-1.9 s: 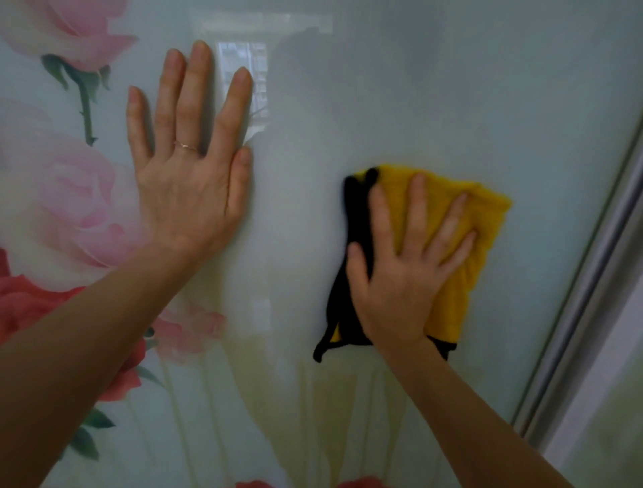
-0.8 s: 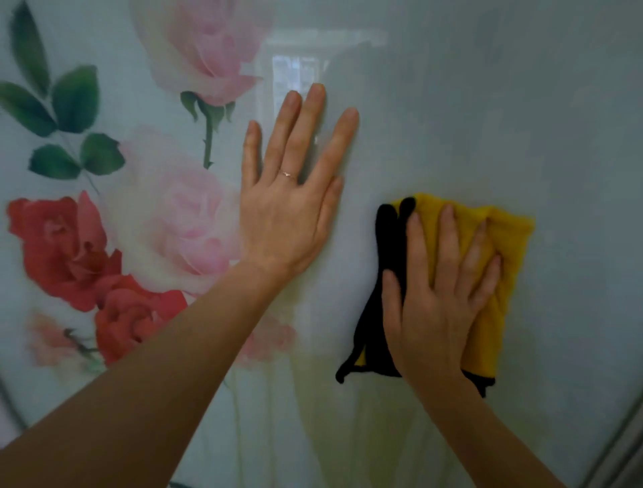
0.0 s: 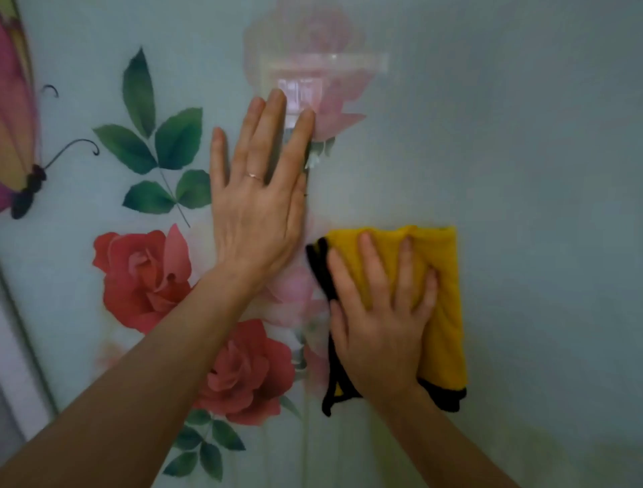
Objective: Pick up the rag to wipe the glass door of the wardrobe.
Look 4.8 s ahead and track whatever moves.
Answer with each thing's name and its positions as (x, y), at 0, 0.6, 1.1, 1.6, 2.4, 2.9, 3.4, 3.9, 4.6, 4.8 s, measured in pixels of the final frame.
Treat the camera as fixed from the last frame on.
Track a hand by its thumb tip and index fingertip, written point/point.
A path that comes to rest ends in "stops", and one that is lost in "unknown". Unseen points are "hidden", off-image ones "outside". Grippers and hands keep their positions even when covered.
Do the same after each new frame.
yellow rag with black trim: (392, 314) (343, 316) (327, 301) (340, 282) (269, 335) (203, 341) (169, 336) (145, 356) (121, 378) (72, 314)
left hand: (292, 161)/(292, 109) (251, 214)/(248, 167) (216, 249)/(207, 202) (215, 249)/(207, 204) (161, 247)/(158, 205) (119, 262)/(122, 225) (56, 276)/(64, 242) (53, 288)/(47, 252) (12, 321)/(19, 283) (5, 312)/outside
right hand: (339, 286)/(338, 246) (302, 294)/(294, 254) (284, 274)/(281, 235) (307, 248)/(311, 207) (230, 309)/(215, 279) (169, 312)/(155, 282) (136, 321)/(113, 293) (122, 330)/(88, 301) (89, 354)/(71, 328) (19, 292)/outside

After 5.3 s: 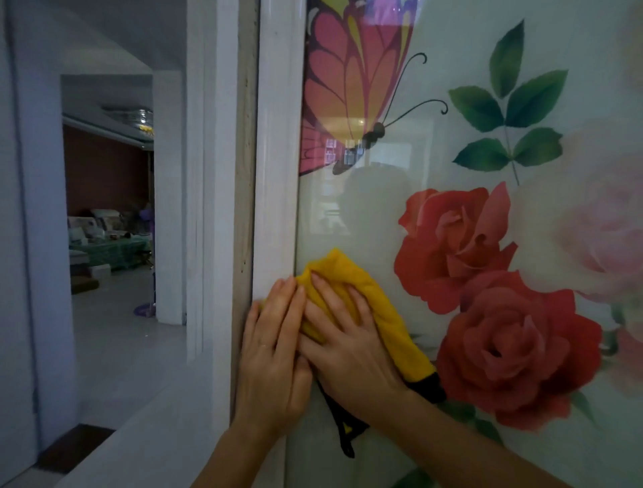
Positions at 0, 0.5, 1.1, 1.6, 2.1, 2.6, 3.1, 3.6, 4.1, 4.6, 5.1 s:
yellow rag with black trim: (360, 344) (364, 349) (348, 385) (435, 387) (491, 380) (516, 380) (560, 396) (616, 401) outside outside (641, 455)
left hand: (299, 340)/(298, 284) (314, 305)/(309, 260) (330, 328)/(321, 280) (358, 333)/(354, 291) (369, 337)/(353, 292) (400, 335)/(391, 291) (471, 344)/(467, 301) (517, 361)/(512, 314) stops
right hand: (300, 334)/(283, 306) (310, 321)/(324, 272) (303, 352)/(328, 307) (388, 345)/(406, 304) (437, 333)/(467, 293) (460, 333)/(489, 292) (494, 359)/(508, 315) (555, 377)/(570, 327) (574, 403)/(577, 357) (585, 452)/(574, 410) (577, 447)/(568, 405)

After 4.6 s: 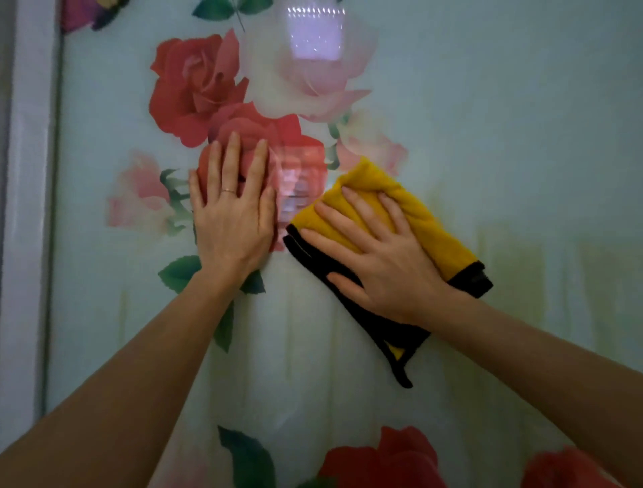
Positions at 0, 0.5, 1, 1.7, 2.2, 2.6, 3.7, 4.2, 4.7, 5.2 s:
yellow rag with black trim: (384, 258) (371, 257) (359, 263) (389, 290) (399, 230) (412, 229) (487, 270) (504, 248) (579, 256) (625, 256)
left hand: (264, 185)/(254, 142) (263, 186)/(254, 143) (261, 185)/(253, 141) (265, 186)/(253, 142) (275, 189)/(261, 143) (297, 197)/(279, 150) (357, 212)/(336, 162) (360, 214)/(351, 160) (364, 215)/(356, 161) (362, 213)/(356, 162)
right hand: (328, 264)/(310, 221) (319, 259)/(303, 216) (302, 255)/(293, 213) (331, 282)/(323, 234) (344, 213)/(345, 164) (353, 213)/(361, 163) (426, 249)/(430, 203) (450, 214)/(473, 171) (537, 210)/(569, 174) (578, 214)/(612, 176)

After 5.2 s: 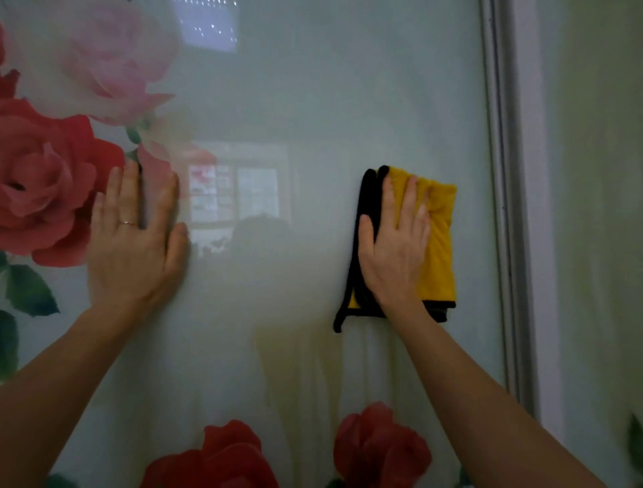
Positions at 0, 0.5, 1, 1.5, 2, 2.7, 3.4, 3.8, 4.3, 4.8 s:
yellow rag with black trim: (402, 247) (426, 250) (435, 248) (434, 264) (442, 266) (434, 265) (454, 273) (458, 255) (456, 258) (458, 312)
left hand: (174, 221)/(160, 170) (174, 221)/(160, 169) (184, 225)/(165, 175) (244, 223)/(226, 174) (243, 226)/(227, 179) (321, 230)/(315, 187) stops
right hand: (368, 214)/(392, 182) (384, 217)/(410, 184) (398, 217)/(426, 185) (395, 232)/(419, 201) (405, 237)/(431, 204) (397, 238)/(409, 202) (423, 242)/(446, 212) (423, 219)/(444, 188) (418, 226)/(440, 193) (417, 281)/(432, 246)

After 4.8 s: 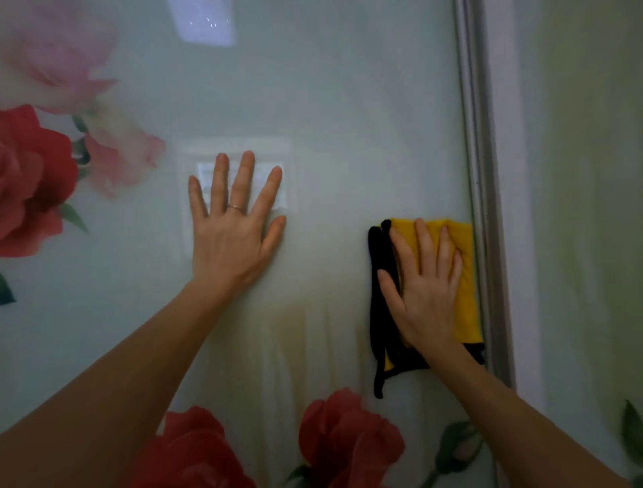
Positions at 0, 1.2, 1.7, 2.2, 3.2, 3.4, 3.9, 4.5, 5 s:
yellow rag with black trim: (426, 295) (379, 328) (384, 281) (371, 280) (291, 313) (293, 319) (322, 310) (323, 317) (316, 325)
left hand: (277, 213)/(270, 169) (278, 212)/(270, 170) (277, 212)/(268, 169) (277, 212)/(270, 169) (170, 257)/(161, 215) (169, 258)/(161, 216) (164, 268)/(158, 227) stops
right hand: (384, 264)/(399, 227) (341, 296)/(358, 259) (348, 244)/(371, 212) (331, 246)/(354, 211) (244, 294)/(249, 253) (246, 300)/(244, 261) (281, 286)/(291, 249) (282, 294)/(297, 255) (271, 304)/(280, 263)

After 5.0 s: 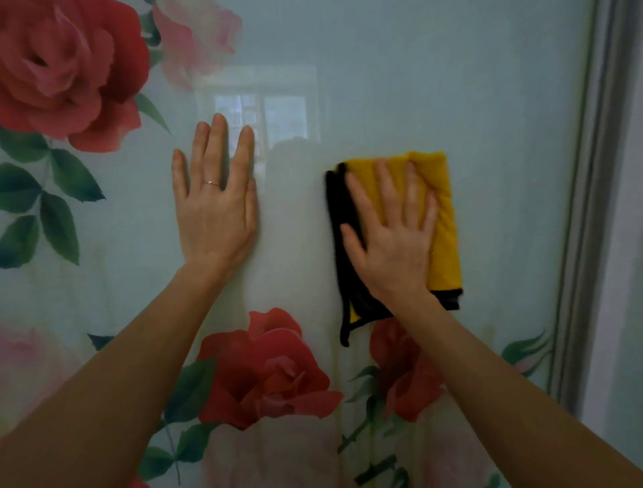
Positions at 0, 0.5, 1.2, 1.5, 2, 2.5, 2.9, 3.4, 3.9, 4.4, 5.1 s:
yellow rag with black trim: (396, 238) (388, 244) (490, 253) (460, 260) (498, 249) (504, 270) (495, 298) (402, 333) (365, 354) (366, 355) (446, 332)
left hand: (241, 174)/(236, 125) (241, 174)/(235, 126) (332, 185)/(332, 137) (335, 186)/(334, 139) (336, 186)/(334, 139) (335, 186)/(334, 139) (336, 188)/(334, 141) (334, 192)/(333, 148) (331, 213)/(335, 174) (328, 221)/(332, 182) (328, 220)/(333, 181)
right hand: (348, 216)/(359, 173) (343, 226)/(348, 184) (447, 226)/(468, 186) (416, 233)/(438, 193) (458, 215)/(489, 179) (471, 231)/(505, 202) (457, 267)/(482, 233) (362, 304)/(371, 268) (315, 337)/(316, 302) (318, 336)/(331, 296) (399, 314)/(408, 277)

